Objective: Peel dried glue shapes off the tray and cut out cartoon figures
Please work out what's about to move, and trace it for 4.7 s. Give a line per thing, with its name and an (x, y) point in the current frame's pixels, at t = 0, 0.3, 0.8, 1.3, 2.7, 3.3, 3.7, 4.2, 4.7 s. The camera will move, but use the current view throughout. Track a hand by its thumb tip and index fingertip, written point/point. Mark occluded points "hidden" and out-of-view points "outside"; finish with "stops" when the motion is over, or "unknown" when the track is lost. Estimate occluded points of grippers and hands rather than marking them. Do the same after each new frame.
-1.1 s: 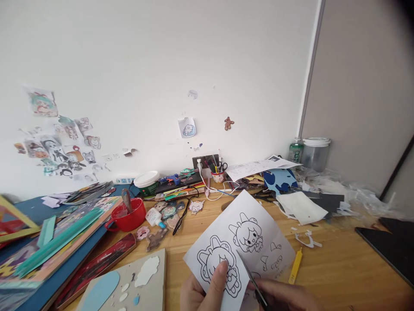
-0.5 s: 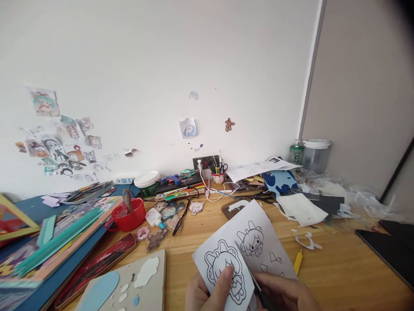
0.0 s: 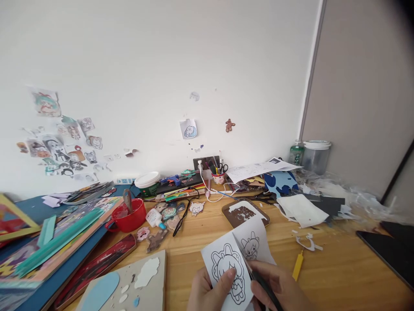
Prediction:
black-handled scissors: (259, 279) (250, 270) (245, 266) (245, 257) hidden (272, 248) (271, 244) (273, 247) (270, 249)
small paper piece with one cartoon girl: (227, 273) (223, 270) (216, 264) (221, 263) (205, 258) (208, 262) (208, 271) stops
large paper sheet with cartoon drawings: (256, 246) (250, 250) (254, 293) stops
left hand: (234, 267)/(239, 281) (229, 266)/(236, 278) (224, 266)/(220, 264) (222, 260)/(219, 257) (197, 245)/(196, 246) (198, 250)/(201, 250) (192, 249)/(192, 235) (193, 244)/(194, 238) (190, 251)/(193, 244)
right hand: (241, 281)/(229, 271) (234, 269)/(230, 276) (235, 266)/(234, 270) (234, 268)/(232, 250) unknown

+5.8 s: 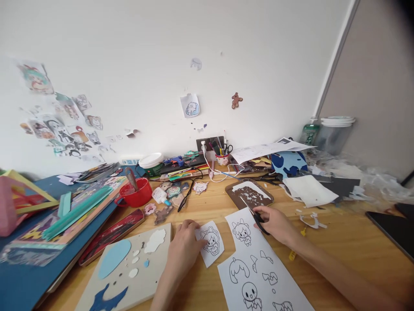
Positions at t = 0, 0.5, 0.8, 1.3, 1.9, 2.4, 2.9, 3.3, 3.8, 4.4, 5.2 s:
black-handled scissors: (257, 218) (258, 214) (258, 215) (256, 218) (268, 209) (281, 196) (272, 204) (274, 200) stops
small paper piece with one cartoon girl: (210, 242) (209, 243) (209, 243) (208, 225) (217, 205) (228, 199) (223, 203) stops
large paper sheet with cartoon drawings: (254, 266) (254, 266) (253, 265) (250, 268) (251, 254) (259, 238) (251, 246) (250, 240) stops
left hand: (202, 239)/(201, 230) (199, 239)/(201, 227) (200, 240)/(203, 227) (201, 221)/(198, 221) (210, 197)/(205, 198) (221, 188)/(217, 189) (220, 193)/(214, 191) (222, 194)/(215, 195) (220, 194)/(213, 195) (219, 194)/(214, 196) (217, 194)/(214, 195)
right hand: (255, 224)/(250, 213) (256, 220)/(251, 209) (255, 221)/(251, 209) (252, 224)/(249, 211) (261, 212)/(258, 201) (275, 199)/(270, 191) (265, 207)/(262, 199) (267, 204)/(263, 197) stops

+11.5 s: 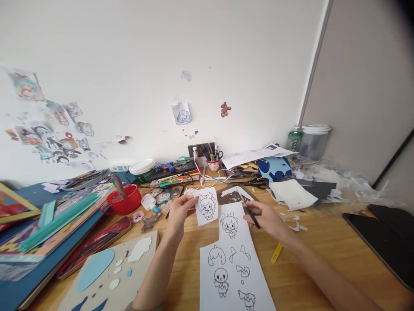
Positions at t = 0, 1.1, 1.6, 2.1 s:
black-handled scissors: (250, 213) (256, 236) (255, 245) (254, 246)
small paper piece with one cartoon girl: (206, 206) (199, 199) (201, 202) (191, 197)
large paper sheet with cartoon drawings: (234, 259) (223, 267) stops
left hand: (199, 196)/(196, 200) (191, 192)/(189, 195) (193, 194)/(191, 196) (185, 193)/(179, 194)
right hand: (243, 216)/(242, 208) (264, 238)/(252, 230) (266, 250)/(257, 242) (279, 212)/(275, 212)

